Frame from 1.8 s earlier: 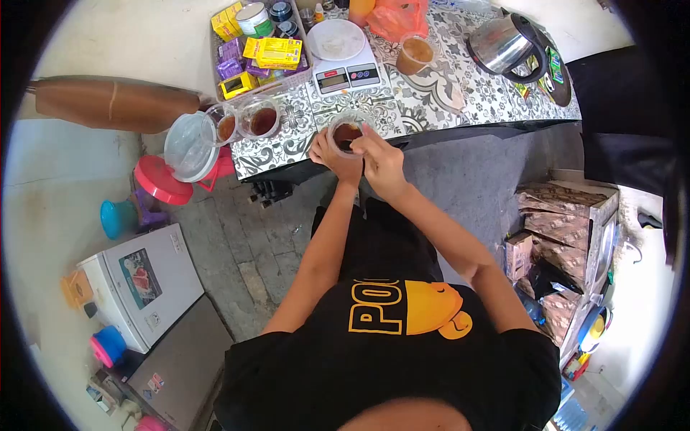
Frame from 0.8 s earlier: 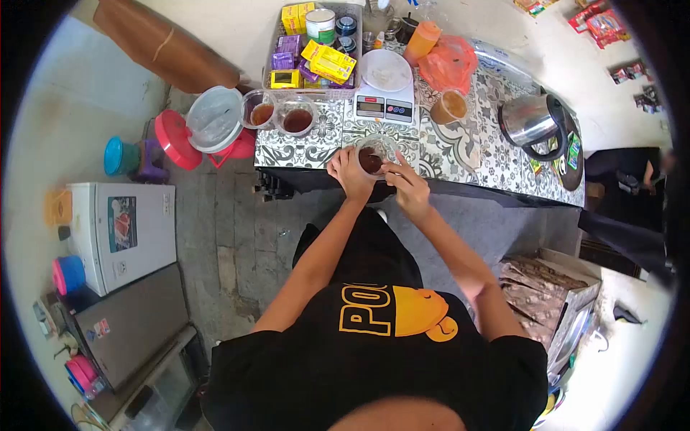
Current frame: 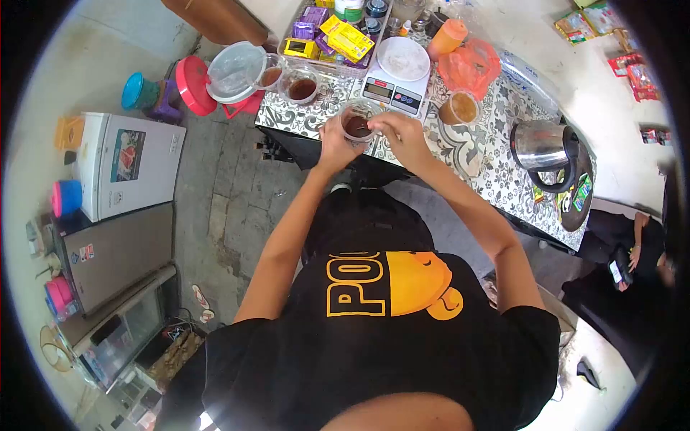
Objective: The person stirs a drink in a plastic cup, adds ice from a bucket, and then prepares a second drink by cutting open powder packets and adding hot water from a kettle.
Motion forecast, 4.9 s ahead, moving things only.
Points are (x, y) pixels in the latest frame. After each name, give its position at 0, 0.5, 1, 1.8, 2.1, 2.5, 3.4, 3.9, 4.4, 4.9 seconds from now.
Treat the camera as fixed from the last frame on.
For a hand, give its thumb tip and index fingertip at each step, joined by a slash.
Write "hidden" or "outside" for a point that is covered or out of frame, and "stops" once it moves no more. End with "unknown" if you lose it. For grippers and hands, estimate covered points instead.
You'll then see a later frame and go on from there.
clear plastic cup of dark drink: (359, 122) (367, 140) (373, 142) (376, 137) (375, 137) (370, 120) (405, 113) (403, 109) (412, 108) (410, 113)
metal spoon: (370, 128) (377, 138) (375, 146) (375, 123) (373, 124) (378, 102) (407, 103) (414, 100) (426, 106) (429, 110)
left hand: (366, 148)/(353, 111) (373, 147)/(359, 123) (373, 149)/(361, 124) (384, 153)/(371, 132) (386, 152)/(366, 130) (377, 145)/(380, 126) (387, 89)/(411, 102) (393, 91)/(412, 101) (401, 95)/(423, 101) (400, 103)/(421, 106)
right hand: (376, 131)/(372, 126) (401, 153)/(396, 148) (393, 157)/(387, 153) (374, 119)/(375, 118) (368, 113)/(370, 115) (372, 88)/(374, 98) (408, 85)/(408, 95) (421, 79)/(417, 89) (429, 89)/(426, 100) (434, 79)/(427, 93)

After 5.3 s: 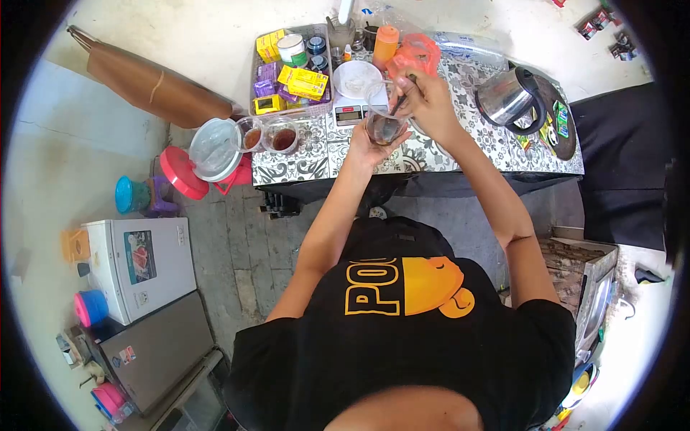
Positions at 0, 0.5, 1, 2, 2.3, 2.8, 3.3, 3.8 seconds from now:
clear plastic cup of dark drink: (386, 116) (388, 121) (392, 121) (378, 155) (380, 155) (390, 158) (398, 157) (389, 151)
metal spoon: (399, 103) (402, 107) (408, 110) (389, 165) (397, 164) (404, 160) (422, 164) (405, 153)
left hand: (373, 114)/(391, 107) (374, 109)/(393, 109) (378, 114)/(396, 114) (358, 135)/(384, 139) (361, 137)/(389, 140) (374, 136)/(396, 143) (380, 138)/(406, 140) (369, 138)/(391, 133)
right hand: (396, 79)/(396, 90) (401, 76)/(402, 92) (406, 90)/(407, 103) (402, 206)/(395, 196) (419, 196)/(401, 189) (419, 196)/(406, 188) (435, 191)/(429, 189) (415, 174)/(411, 165)

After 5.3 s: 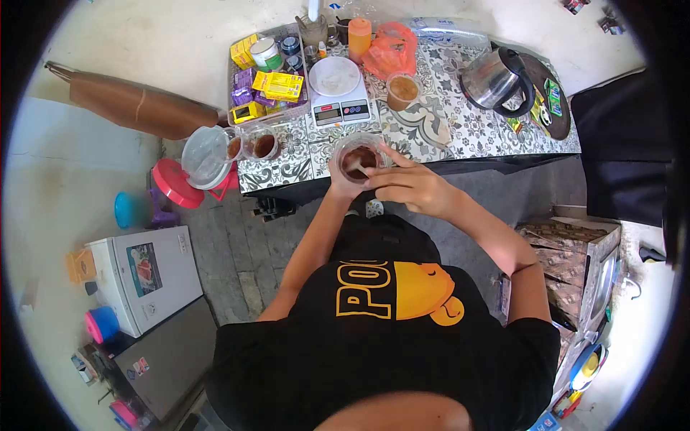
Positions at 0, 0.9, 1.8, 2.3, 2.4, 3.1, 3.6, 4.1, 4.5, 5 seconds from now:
clear plastic cup of dark drink: (360, 161) (336, 146) (334, 141) (303, 165) (297, 177) (226, 230) (164, 268) (142, 236) (144, 191) (144, 194)
metal spoon: (361, 168) (367, 126) (377, 114) (350, 134) (339, 135) (308, 137) hidden hidden hidden hidden
metal ice scoop: hidden hidden hidden hidden hidden (207, 157) (207, 157) (203, 158) (225, 159) (222, 163)
left hand: (341, 146)/(364, 143) (314, 149)/(340, 139) (346, 164)/(323, 132) (325, 173)/(299, 160) (319, 183)/(292, 171) (245, 232)/(224, 223) (176, 268)/(161, 263) (149, 231)/(137, 233) (152, 187)/(141, 186) (151, 193)/(143, 188)
right hand: (398, 192)/(385, 196) (411, 135)/(401, 140) (417, 100)/(405, 99) (382, 135)/(374, 131) (369, 136)/(362, 133) (325, 149)/(318, 139) (238, 222)/(230, 217) (197, 159)/(196, 155) (218, 153)/(218, 145) (211, 157)/(211, 155)

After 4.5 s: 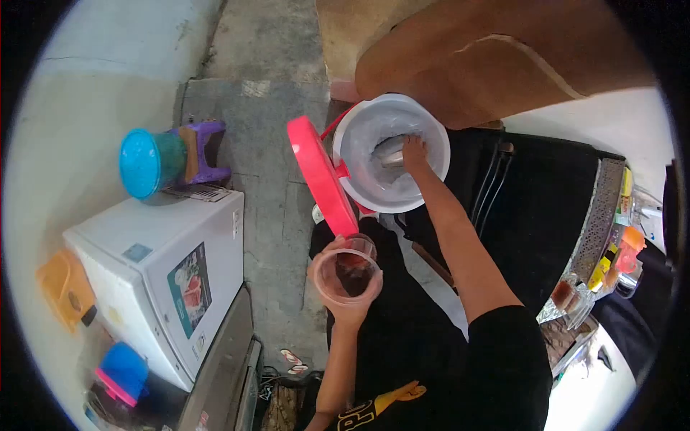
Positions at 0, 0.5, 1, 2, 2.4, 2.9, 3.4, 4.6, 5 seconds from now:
clear plastic cup of dark drink: (347, 273) (312, 256) (319, 243) (350, 239) (354, 238) (353, 240) (356, 235) (349, 260) (356, 254)
left hand: (383, 273)/(331, 250) (343, 261)/(301, 231) (352, 252)/(307, 218) (377, 245)/(339, 216) (381, 243)/(342, 215) (379, 245)/(342, 217) (380, 244)/(346, 212) (383, 268)/(346, 244) (386, 256)/(349, 233)
right hand: (406, 152)/(407, 136) (392, 152)/(388, 146) (383, 145)/(381, 144) (404, 147)/(398, 137) (403, 162)/(397, 144) (399, 154)/(391, 144) (401, 148)/(392, 143) (400, 147)/(390, 139) (391, 148)/(382, 140)

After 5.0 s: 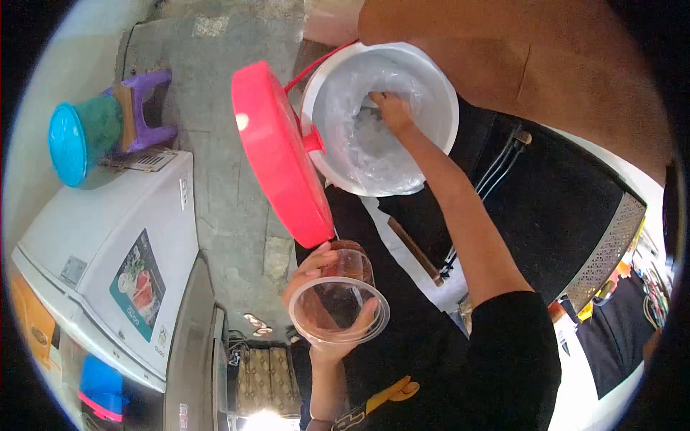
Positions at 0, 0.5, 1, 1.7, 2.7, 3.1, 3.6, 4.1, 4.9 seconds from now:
clear plastic cup of dark drink: (339, 298) (350, 299) (356, 337) (401, 351) (423, 243) (429, 240) (397, 262) (279, 336) (292, 333)
metal ice scoop: (369, 116) (365, 115) (371, 128) (432, 119) (468, 170) (482, 204) (526, 183) (409, 130) (405, 125)
left hand: (380, 296)/(329, 270) (388, 296)/(335, 272) (394, 333)/(335, 317) (420, 351)/(395, 333) (428, 250)/(414, 218) (438, 243)/(418, 213) (438, 255)/(392, 232) (332, 313)/(251, 317) (333, 314)/(260, 315)
right hand: (380, 108)/(369, 97) (373, 106)/(358, 99) (381, 113)/(367, 105) (458, 96)/(450, 88) (530, 165)/(530, 140) (558, 240)/(578, 217) (592, 233)/(620, 208) (444, 144)/(452, 118) (433, 150)/(432, 116)

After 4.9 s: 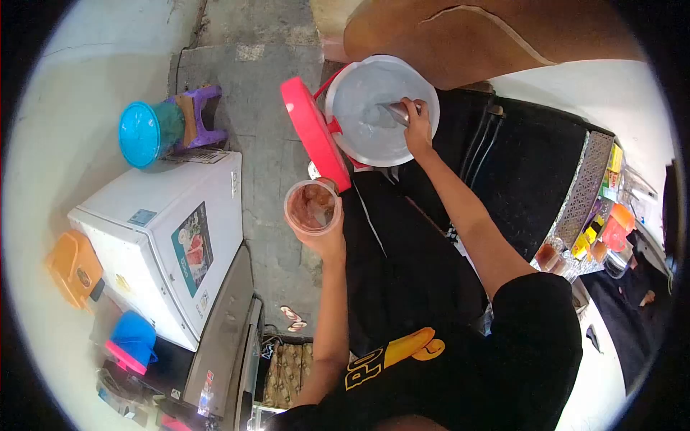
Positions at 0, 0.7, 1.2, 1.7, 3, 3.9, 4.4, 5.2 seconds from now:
clear plastic cup of dark drink: (313, 207) (363, 241) outside (515, 430) (606, 280) (597, 261) stops
steel electric kettle: (618, 262) (618, 262) (618, 262) (618, 262) (618, 262) (620, 251) (617, 244) (617, 244)
left hand: (337, 197)/(295, 190) (405, 250)/(353, 222) outside outside (604, 290)/(613, 283) (597, 266)/(602, 260) (588, 271)/(594, 272) (605, 263)/(607, 258)
right hand: (412, 123)/(404, 99) (411, 163)/(424, 141) (447, 302)/(451, 287) (490, 338)/(492, 327) (592, 300)/(593, 293) (630, 261)/(631, 253) (618, 268)/(618, 262) (607, 259)/(606, 261)

